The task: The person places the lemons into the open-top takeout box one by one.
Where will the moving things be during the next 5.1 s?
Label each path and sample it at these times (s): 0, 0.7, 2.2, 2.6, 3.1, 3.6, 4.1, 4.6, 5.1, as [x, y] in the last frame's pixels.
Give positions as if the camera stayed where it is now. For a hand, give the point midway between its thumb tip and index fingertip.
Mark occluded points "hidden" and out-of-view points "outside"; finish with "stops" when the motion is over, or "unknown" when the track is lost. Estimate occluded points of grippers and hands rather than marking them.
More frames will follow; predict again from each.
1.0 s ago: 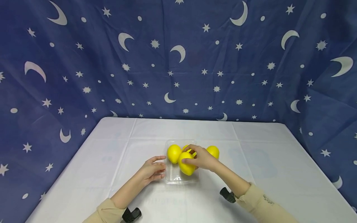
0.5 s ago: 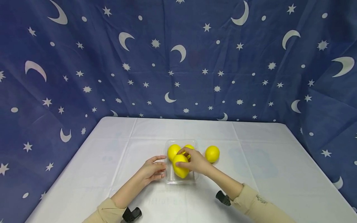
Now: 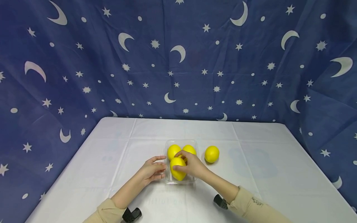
right hand: [174, 163] [173, 166] [178, 165] [182, 164] [189, 161] [196, 159] [207, 156] [214, 151] [217, 147]

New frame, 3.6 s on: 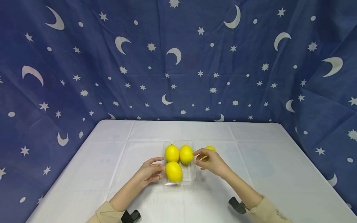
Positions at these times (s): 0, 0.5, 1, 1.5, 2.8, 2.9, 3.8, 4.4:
right hand: [193, 159] [204, 156] [211, 151] [214, 147] [209, 148] stops

